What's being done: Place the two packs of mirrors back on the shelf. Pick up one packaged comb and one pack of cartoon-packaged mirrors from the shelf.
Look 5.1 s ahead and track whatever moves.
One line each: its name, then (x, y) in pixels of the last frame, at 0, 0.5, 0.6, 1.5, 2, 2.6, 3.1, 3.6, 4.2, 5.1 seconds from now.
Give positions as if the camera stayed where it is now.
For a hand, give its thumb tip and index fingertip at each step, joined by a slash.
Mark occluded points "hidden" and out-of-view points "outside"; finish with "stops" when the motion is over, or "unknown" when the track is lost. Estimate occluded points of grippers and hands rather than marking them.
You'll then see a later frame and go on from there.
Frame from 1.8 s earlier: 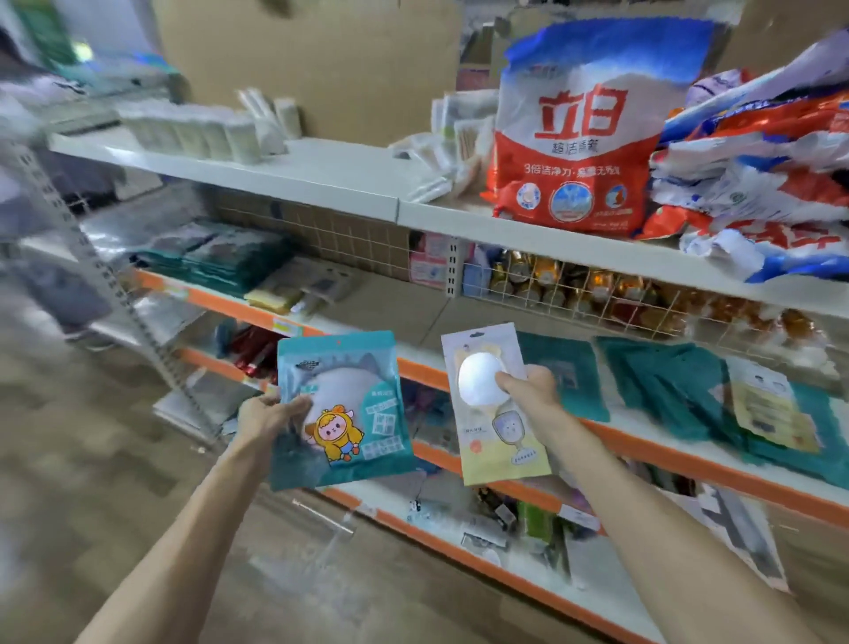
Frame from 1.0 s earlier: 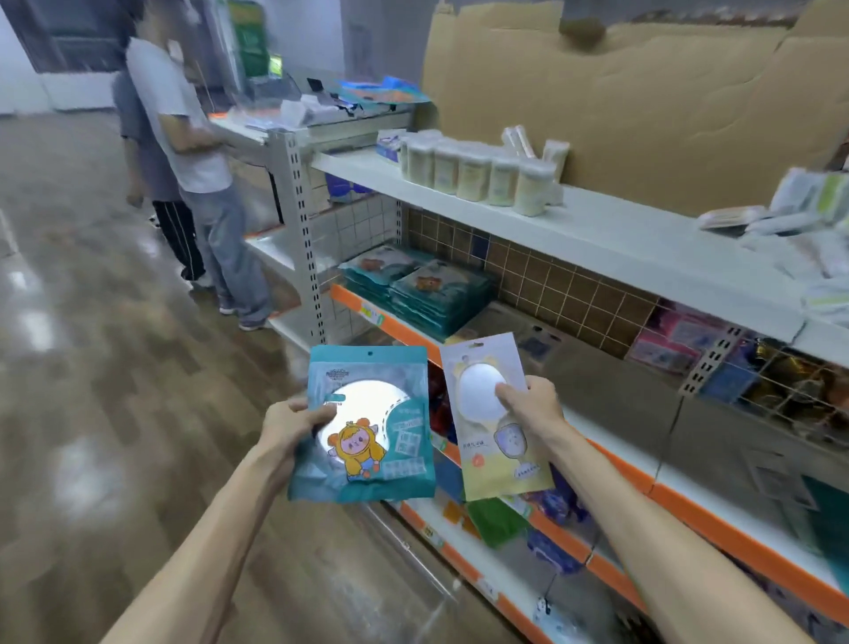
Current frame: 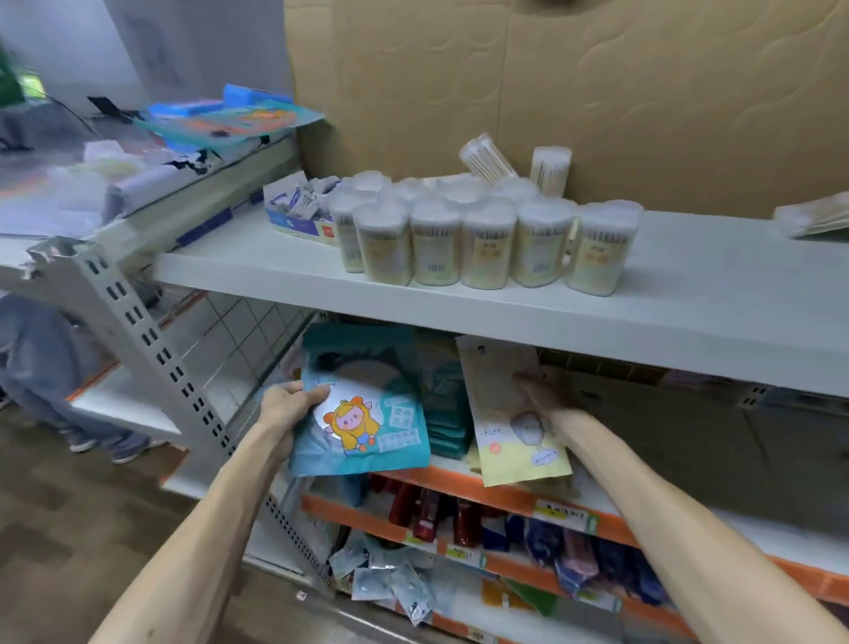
teal cartoon mirror pack (grey rim): (359, 400) (328, 375) (328, 374) (329, 369) (313, 366) (313, 366) (313, 366) (313, 366) (313, 366) hidden
yellow hand mirror pack: (512, 409) (510, 418) (516, 418) (526, 419) (544, 431) (511, 422) stops
left hand: (333, 394)/(325, 399) (312, 358)/(309, 356) (311, 353)/(306, 353) (312, 349)/(299, 331) (402, 358)/(411, 334) (423, 367)/(427, 328) (420, 369)/(428, 338) (422, 369)/(436, 338) (429, 429)/(441, 374) outside
right hand: (512, 375)/(520, 372) (517, 379)/(533, 386) (522, 379)/(532, 387) (534, 394)/(538, 403) (552, 408)/(560, 407) (516, 395)/(527, 405) (515, 397)/(544, 389) (493, 388)/(503, 369) (478, 450)/(506, 401) outside

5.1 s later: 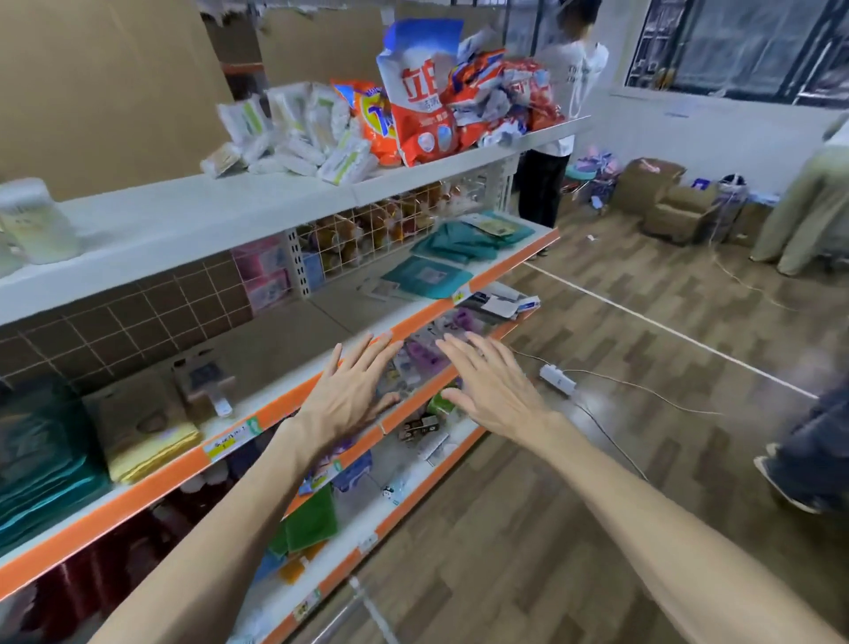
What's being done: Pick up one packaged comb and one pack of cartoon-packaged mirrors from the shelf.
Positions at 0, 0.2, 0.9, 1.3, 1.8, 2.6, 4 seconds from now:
left hand: (400, 392)/(395, 340) (440, 346)/(437, 301) (491, 281)/(484, 251) (476, 267)/(462, 245) (446, 242)/(432, 224) (398, 292)/(372, 293) (391, 284)/(364, 300)
right hand: (444, 389)/(445, 340) (487, 344)/(488, 303) (542, 272)/(541, 243) (518, 253)/(512, 230) (489, 227)/(482, 210) (424, 289)/(419, 269) (453, 261)/(461, 257)

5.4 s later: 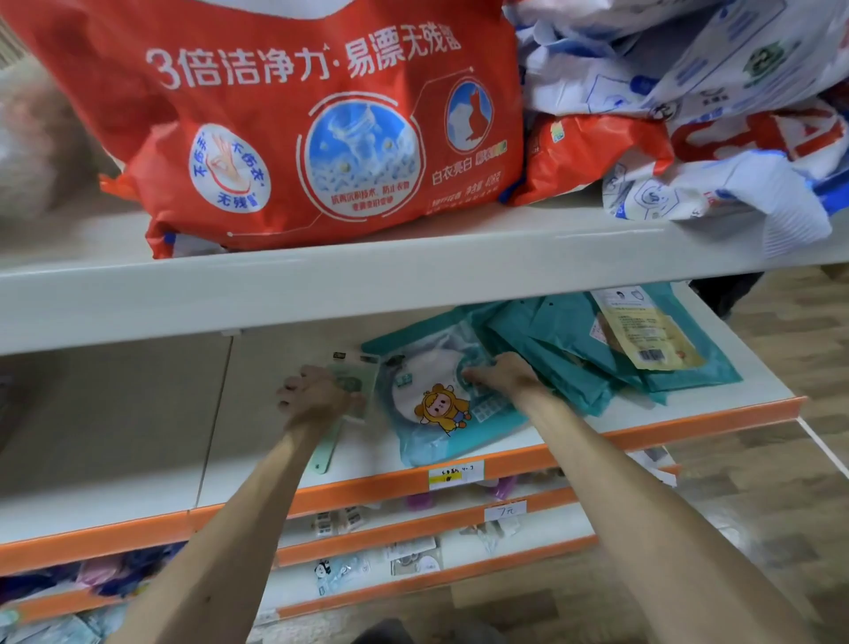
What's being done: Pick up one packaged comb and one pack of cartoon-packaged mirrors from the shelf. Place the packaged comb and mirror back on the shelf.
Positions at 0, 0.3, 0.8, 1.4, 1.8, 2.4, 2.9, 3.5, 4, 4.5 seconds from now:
packaged mint-green comb: (348, 393) (338, 385) (273, 417) outside outside outside outside outside outside outside
teal cartoon mirror pack (dark cat-ear rim): (444, 388) (458, 386) (484, 406) outside outside outside outside outside outside outside
left hand: (366, 394)/(317, 387) (336, 379)/(333, 386) (258, 412)/(254, 409) outside outside outside outside outside outside outside
right hand: (465, 372)/(474, 383) (482, 367)/(488, 368) (520, 371)/(530, 374) (370, 549)/(373, 550) outside outside outside (97, 463)/(109, 466) (106, 446)/(128, 444) (105, 442)/(128, 437)

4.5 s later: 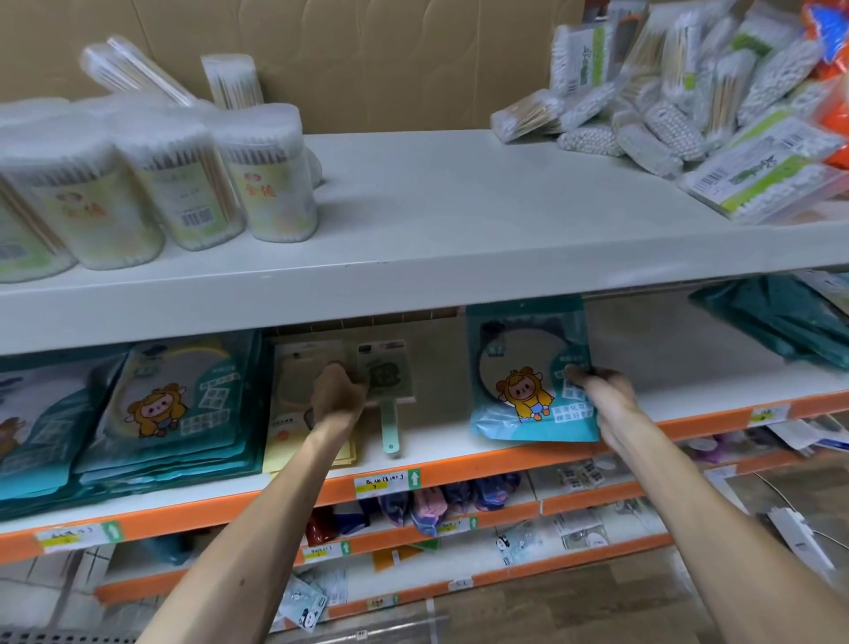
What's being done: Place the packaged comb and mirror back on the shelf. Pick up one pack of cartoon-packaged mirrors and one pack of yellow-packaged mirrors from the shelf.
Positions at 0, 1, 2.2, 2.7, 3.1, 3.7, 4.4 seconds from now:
teal cartoon mirror pack (dark cat-ear rim): (531, 369) (369, 374) (296, 374) (277, 377) (260, 380) (243, 369) (243, 369)
left hand: (364, 381)/(357, 381) (37, 445)/(19, 394) outside outside outside (173, 451)/(175, 368) (704, 576)/(715, 478)
right hand: (563, 374)/(566, 373) (346, 390)/(356, 384) (209, 406)/(236, 405) (202, 378)/(231, 396) (189, 396)/(240, 376) (248, 445)/(295, 373) outside

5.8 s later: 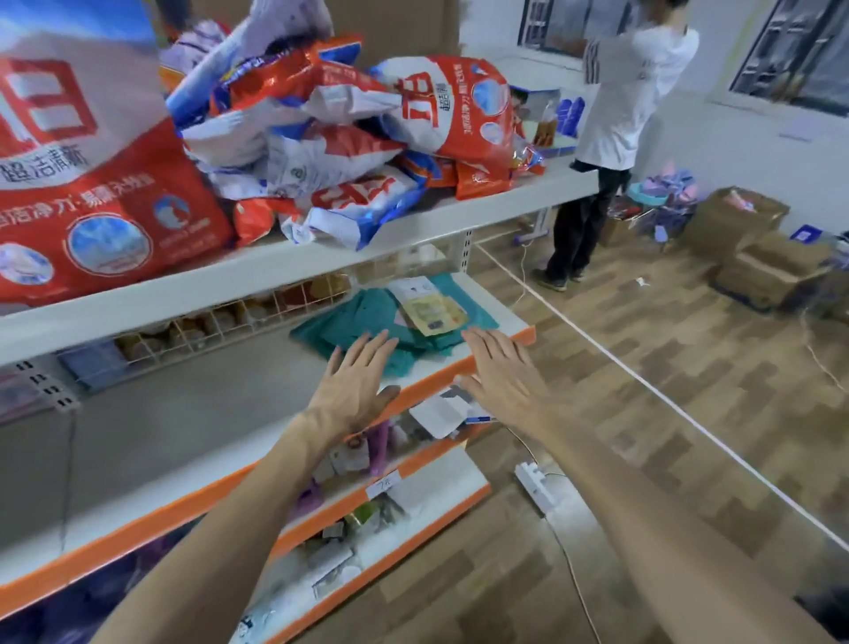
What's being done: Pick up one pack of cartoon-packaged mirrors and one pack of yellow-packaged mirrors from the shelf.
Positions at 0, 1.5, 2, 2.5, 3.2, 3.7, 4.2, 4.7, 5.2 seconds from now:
teal cartoon mirror pack (orange rim): (375, 323) (375, 323) (375, 323) (375, 323) (389, 329) (376, 331) (357, 330) (359, 362) (364, 358)
yellow hand mirror pack: (427, 305) (428, 300) (442, 304) (441, 300) (454, 323) (454, 325) (451, 325) stops
left hand: (397, 383)/(394, 333) (354, 345)/(345, 318) (378, 336)/(372, 319) (382, 337)/(371, 341) (394, 318)/(362, 330) (365, 312)/(360, 320) (381, 304)/(382, 292) (379, 322)/(355, 322) (358, 330)/(353, 342)
right hand: (457, 372)/(469, 327) (407, 320)/(420, 305) (444, 321)/(437, 306) (453, 297)/(449, 302) (473, 307)/(478, 306) (469, 321)/(475, 313) (469, 314)/(473, 312) (453, 309)/(470, 303) (453, 315)/(458, 309)

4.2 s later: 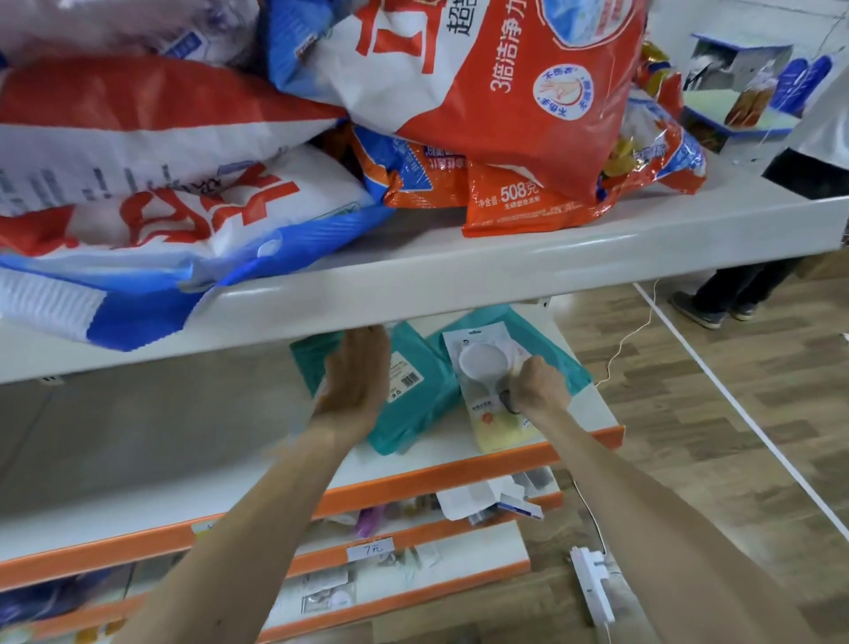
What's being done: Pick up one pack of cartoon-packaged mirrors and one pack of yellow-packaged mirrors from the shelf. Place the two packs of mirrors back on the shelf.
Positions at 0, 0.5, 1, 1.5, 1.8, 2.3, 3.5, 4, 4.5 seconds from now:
teal cartoon mirror pack (orange rim): (361, 365) (369, 398) (370, 398) (249, 428) (12, 525) outside outside outside outside
yellow hand mirror pack: (494, 386) (496, 384) (489, 387) (440, 390) (290, 417) outside outside outside outside
left hand: (376, 351)/(381, 334) (385, 366)/(357, 356) (348, 373)/(337, 388) (208, 417)/(198, 431) outside unknown
right hand: (520, 382)/(528, 378) (500, 366)/(532, 360) (497, 375)/(510, 365) (454, 345)/(450, 356) (299, 381)/(303, 398) outside outside outside outside

